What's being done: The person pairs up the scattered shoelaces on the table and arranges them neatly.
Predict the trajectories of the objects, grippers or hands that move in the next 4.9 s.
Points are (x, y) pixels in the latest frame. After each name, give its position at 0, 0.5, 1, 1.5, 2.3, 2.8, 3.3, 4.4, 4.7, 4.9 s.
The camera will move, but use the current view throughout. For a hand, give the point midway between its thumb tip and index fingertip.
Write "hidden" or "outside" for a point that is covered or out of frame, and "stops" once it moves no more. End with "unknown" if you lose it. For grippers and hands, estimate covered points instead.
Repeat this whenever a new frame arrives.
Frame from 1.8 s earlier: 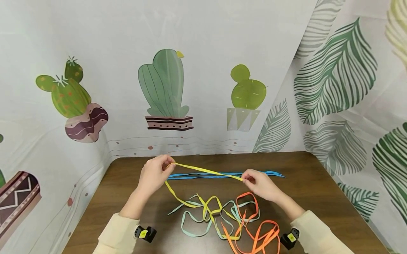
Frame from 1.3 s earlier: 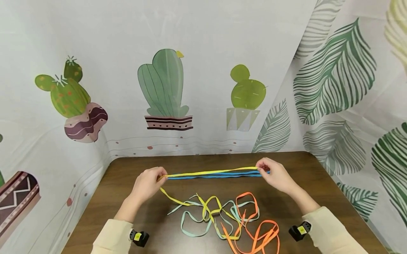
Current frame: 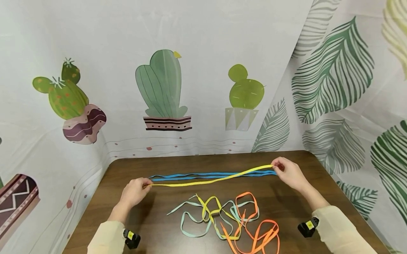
right hand: (276, 167) (281, 170) (282, 173) (281, 175) (279, 178) (280, 179) (285, 179) (284, 176) (274, 174) (266, 174)

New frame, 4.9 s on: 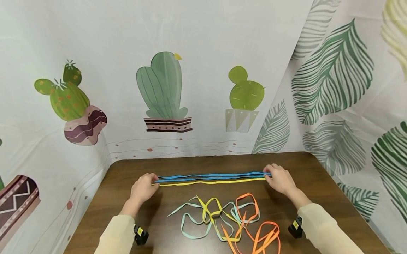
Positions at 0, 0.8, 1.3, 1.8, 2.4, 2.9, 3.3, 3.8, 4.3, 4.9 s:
yellow shoelace: (214, 214) (214, 214) (214, 214) (214, 214) (215, 213) (215, 214) (215, 214) (217, 210) (222, 202) (223, 198)
left hand: (159, 183) (177, 192) (185, 198) (193, 199) (201, 200) (200, 201) (200, 202) (195, 200) (192, 197) (184, 191)
right hand: (267, 175) (234, 189) (223, 194) (218, 198) (217, 201) (218, 199) (217, 196) (221, 190) (222, 187) (222, 185)

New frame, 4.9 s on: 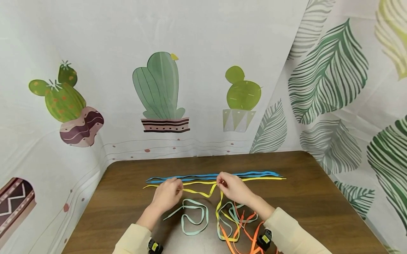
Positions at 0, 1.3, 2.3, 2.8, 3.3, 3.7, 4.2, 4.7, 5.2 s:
yellow shoelace: (221, 198) (214, 203) (201, 205) stops
left hand: (181, 192) (164, 181) (155, 172) (151, 172) (149, 174) (151, 176) (151, 176) (148, 176) (147, 176)
right hand: (220, 185) (211, 192) (217, 199) (225, 213) (226, 216) (226, 216) (226, 213) (229, 212) (228, 209)

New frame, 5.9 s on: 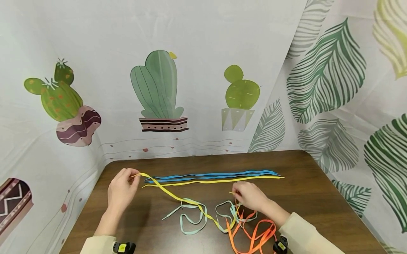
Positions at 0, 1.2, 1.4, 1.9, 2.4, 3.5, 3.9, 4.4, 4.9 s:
yellow shoelace: (198, 205) (200, 192) (203, 189) (207, 181) (209, 181) (211, 183) stops
left hand: (138, 176) (125, 183) (126, 184) (131, 183) (136, 185) (143, 187) (144, 188) (143, 190) (142, 192)
right hand: (235, 196) (271, 175) (274, 174) (281, 171) (283, 171) (281, 174) (279, 175) (280, 179) (279, 179)

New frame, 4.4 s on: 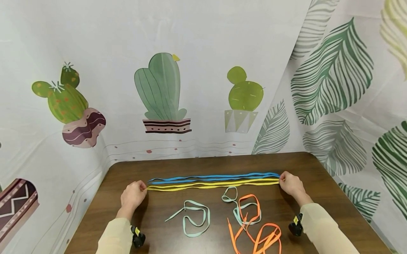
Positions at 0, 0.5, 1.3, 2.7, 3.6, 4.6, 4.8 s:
left hand: (146, 191) (145, 193) (145, 194) (172, 206) (176, 216) (175, 209) (176, 205)
right hand: (284, 181) (284, 182) (286, 182) (261, 182) (245, 190) (226, 200) (225, 201)

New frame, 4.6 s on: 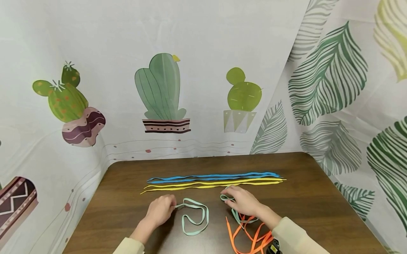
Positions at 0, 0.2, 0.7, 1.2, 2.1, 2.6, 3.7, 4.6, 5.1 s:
mint green shoelace: (195, 234) (195, 233) (194, 233) (193, 233) (190, 234) (188, 233) (181, 225) (186, 201) (188, 198)
left hand: (174, 208) (175, 203) (180, 191) (172, 182) (144, 185) (138, 188) (134, 192) (126, 196) (125, 197)
right hand: (224, 198) (223, 200) (219, 205) (212, 206) (198, 200) (190, 201) (206, 186) (239, 173) (247, 176)

